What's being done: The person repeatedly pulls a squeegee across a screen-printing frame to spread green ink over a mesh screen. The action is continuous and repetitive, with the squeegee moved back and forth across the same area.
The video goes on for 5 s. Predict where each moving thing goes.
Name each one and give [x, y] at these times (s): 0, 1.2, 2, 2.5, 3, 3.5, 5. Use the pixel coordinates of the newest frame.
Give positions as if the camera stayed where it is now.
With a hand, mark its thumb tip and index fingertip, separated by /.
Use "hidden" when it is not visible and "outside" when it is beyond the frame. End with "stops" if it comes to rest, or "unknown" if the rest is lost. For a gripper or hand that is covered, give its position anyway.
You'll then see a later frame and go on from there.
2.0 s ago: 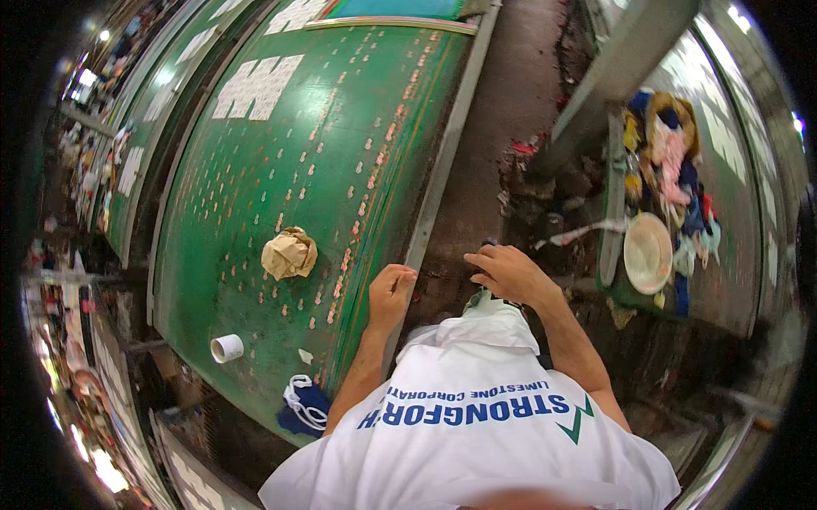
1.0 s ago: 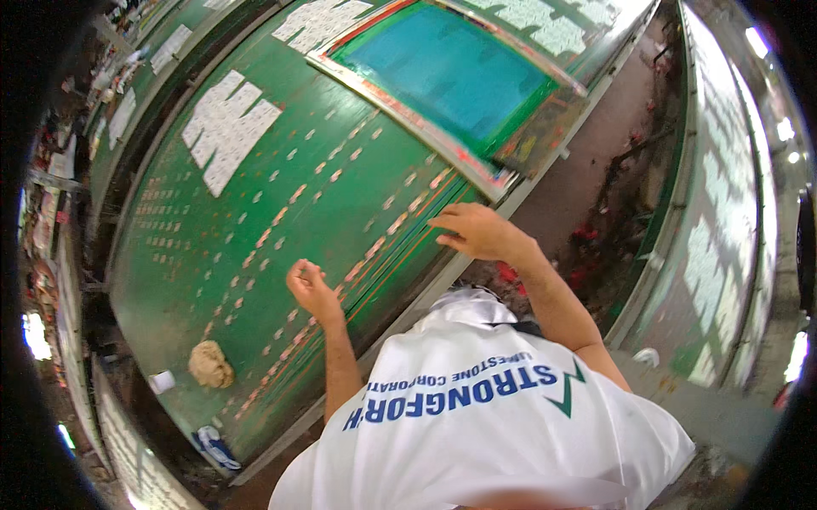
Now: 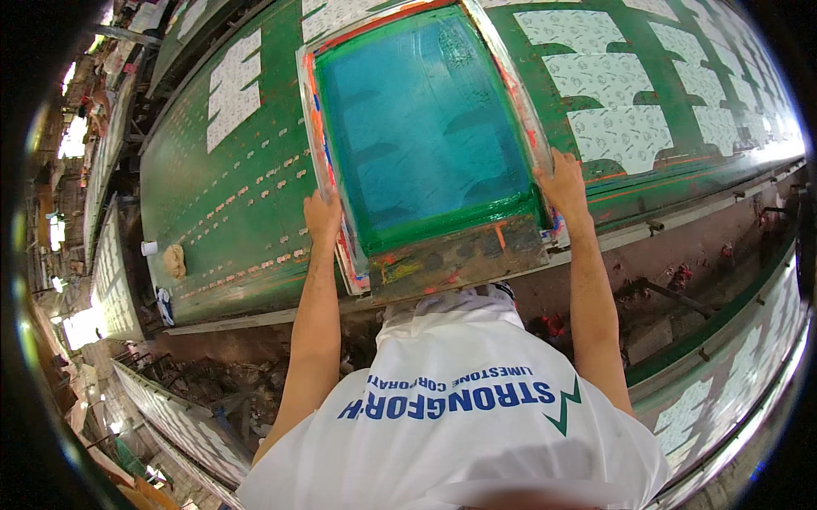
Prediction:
screen-printing frame with blue mesh: [419, 134] [557, 81] [598, 104] [595, 119] [586, 120] [593, 112] [588, 110]
paint-stained wooden squeegee: [457, 260] [606, 214] [640, 212] [636, 213] [640, 209] [637, 200] [562, 3]
left hand: [337, 189]/[321, 193] [464, 125]/[443, 132] [514, 126]/[492, 131] [505, 128]/[480, 129] [513, 124]/[486, 127] [506, 126]/[496, 125] [509, 150]/[500, 124]
right hand: [536, 171]/[555, 146] [654, 135]/[660, 123] [677, 140]/[682, 129] [670, 142]/[675, 129] [655, 231]/[648, 216] [643, 210]/[632, 184] [557, 5]/[549, 4]

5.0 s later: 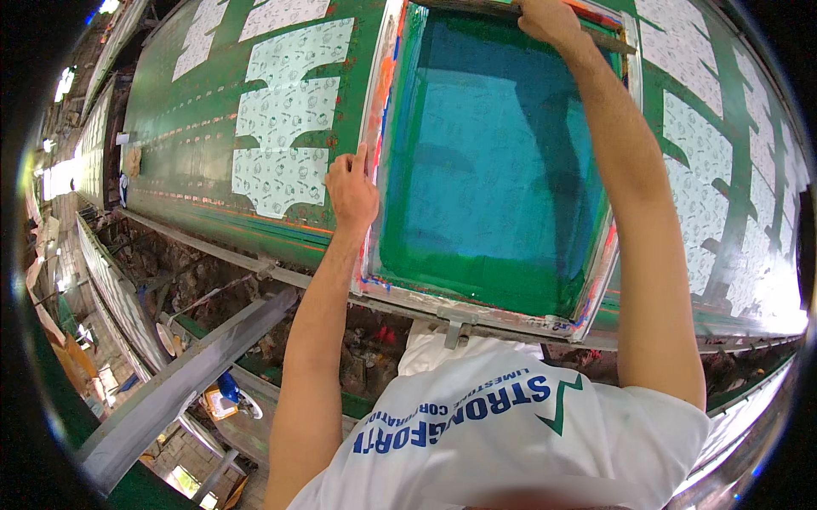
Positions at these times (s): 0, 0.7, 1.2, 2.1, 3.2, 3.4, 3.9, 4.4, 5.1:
screen-printing frame with blue mesh: [498, 159] [499, 158] [501, 174] [513, 155] [673, 196] [680, 206] [684, 207] [679, 212] [677, 215]
paint-stained wooden squeegee: [530, 18] [497, 239] [489, 282] [473, 299] [631, 324] [639, 331] [641, 329] [639, 322] [655, 292]
left hand: [363, 175]/[363, 145] [375, 154]/[373, 134] [386, 149]/[374, 130] [370, 149]/[354, 129] [569, 174]/[566, 149] [586, 192]/[583, 168] [599, 198]/[604, 176] [607, 199]/[603, 179] [590, 197]/[601, 176]
right hand: [525, 19]/[520, 14] [509, 252]/[492, 230] [496, 296]/[486, 272] [581, 275]/[606, 257] [693, 291]/[705, 279] [693, 299]/[707, 286] [694, 297]/[708, 283] [653, 351]/[658, 332] [656, 311]/[665, 287]

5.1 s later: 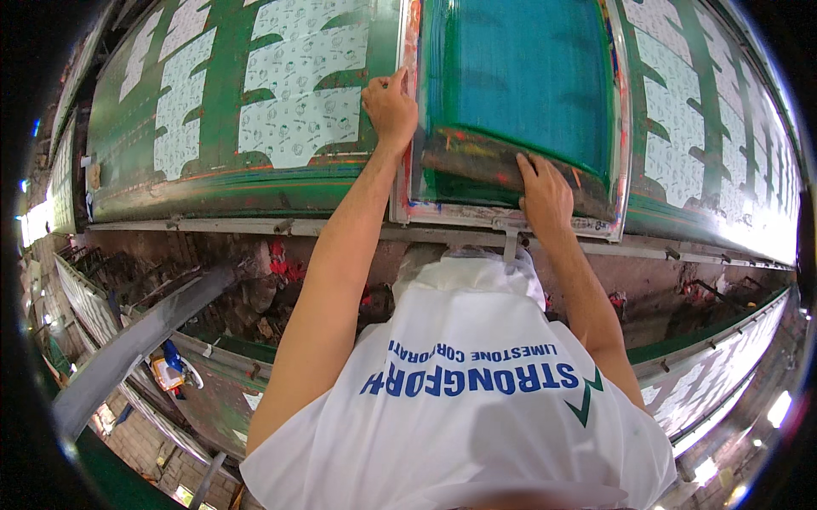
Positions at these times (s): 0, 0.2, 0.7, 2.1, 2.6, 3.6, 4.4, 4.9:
screen-printing frame with blue mesh: [521, 83] [516, 80] [513, 95] [520, 90] [516, 90] [546, 81] [670, 126] [666, 127]
paint-stained wooden squeegee: [518, 171] [519, 91] outside [526, 181] [510, 219] [537, 225] [662, 238] [657, 237]
left hand: [400, 91]/[404, 69] [397, 95]/[402, 74] [390, 104]/[395, 76] [407, 80]/[400, 65] [401, 83]/[393, 68] [397, 81]/[384, 62] [592, 113]/[589, 94] [596, 117]/[591, 98]
right hand: [529, 193]/[523, 158] [523, 108]/[517, 81] outside [536, 196]/[522, 172] [523, 244]/[513, 207] [631, 179]/[645, 161] [698, 206]/[706, 195] [695, 206]/[703, 194]

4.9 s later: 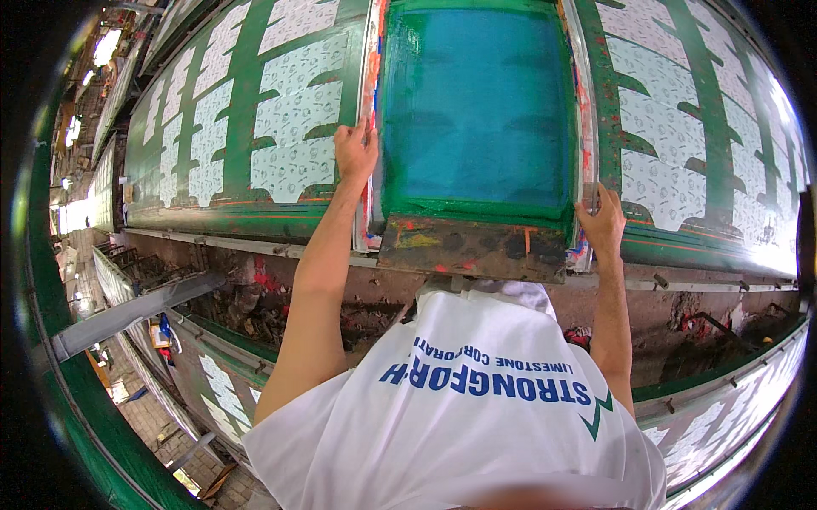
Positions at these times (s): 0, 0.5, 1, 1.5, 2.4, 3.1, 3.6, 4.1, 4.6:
screen-printing frame with blue mesh: [477, 108] [480, 124] [477, 119] [477, 124] [483, 138] [480, 128] [480, 127] [483, 117] [486, 106]
paint-stained wooden squeegee: [472, 250] [474, 247] [477, 218] [478, 42] [482, 35] [477, 222] [476, 241] [473, 247] [468, 251]
left hand: [375, 132]/[365, 117] [381, 127]/[373, 115] [376, 131]/[376, 115] [370, 143]/[372, 122] [370, 143]/[370, 121] [376, 132]/[376, 113] [364, 130]/[367, 114] stops
right hand: [580, 205]/[599, 185] [496, 277]/[479, 249] [493, 227]/[483, 199] [481, 47]/[477, 38] [479, 41]/[482, 36] [494, 232]/[480, 209] [481, 254]/[475, 227] [577, 204]/[599, 183] [576, 205]/[594, 183]

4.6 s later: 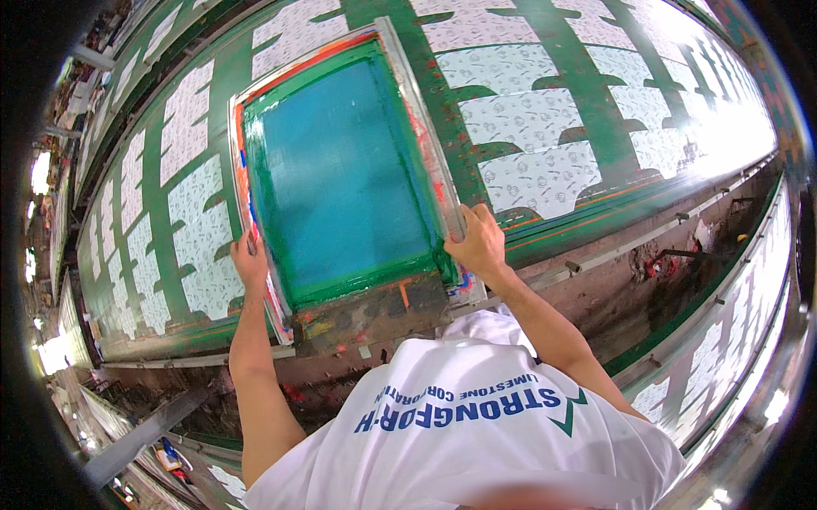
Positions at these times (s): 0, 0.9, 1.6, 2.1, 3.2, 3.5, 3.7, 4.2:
screen-printing frame with blue mesh: [342, 181] [517, 124] [522, 136] [519, 148] stops
paint-stained wooden squeegee: [370, 316] [556, 255] [557, 254] [558, 245] [486, 34] [488, 41] [492, 74] [555, 214]
left hand: [258, 237]/[246, 228] [419, 174]/[404, 159] [431, 175]/[416, 160] [436, 166]/[423, 156] [422, 191]/[422, 165] [421, 191]/[419, 167] [419, 186]/[418, 163] [429, 175]/[421, 156]
right hand: [453, 237]/[463, 208] [612, 187]/[617, 165] [606, 208]/[610, 181] [584, 250]/[569, 233] [474, 39]/[478, 34] [476, 45]/[479, 40] [500, 72]/[494, 71] [569, 217]/[559, 205]

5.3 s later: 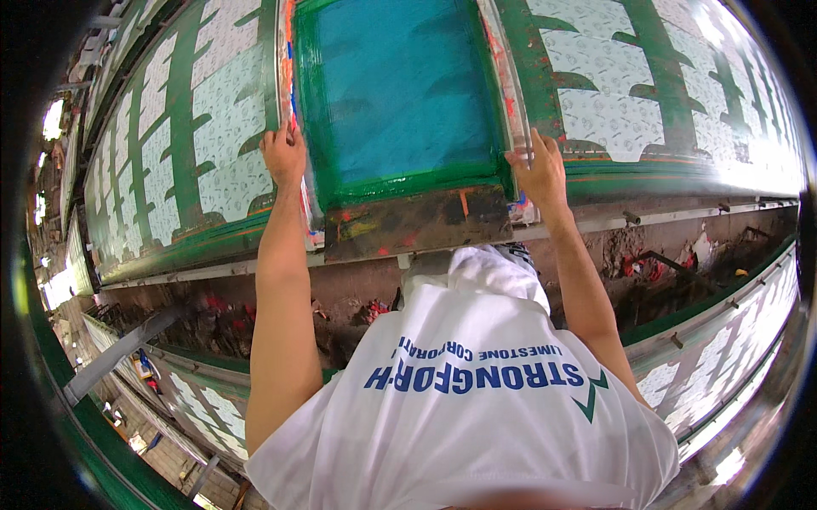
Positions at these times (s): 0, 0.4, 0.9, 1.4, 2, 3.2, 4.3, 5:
screen-printing frame with blue mesh: [402, 96] [397, 88] [453, 61] [585, 69] [599, 81] [590, 81] [584, 94] [591, 93]
paint-stained wooden squeegee: [419, 223] [419, 223] [472, 207] [619, 198] [624, 201] [603, 77] [593, 3] [618, 178]
left hand: [298, 129]/[288, 120] [296, 131]/[284, 123] [321, 101]/[305, 88] [481, 79]/[461, 59] [496, 88]/[488, 75] [498, 94]/[501, 77] [490, 100]/[495, 82] [510, 85]/[498, 74]
right hand: [506, 160]/[525, 132] [516, 155]/[528, 138] [569, 139]/[582, 117] [662, 151]/[669, 134] [668, 152]/[675, 137] [607, 89]/[594, 72] [571, 6]/[573, 3] [632, 181]/[621, 164]

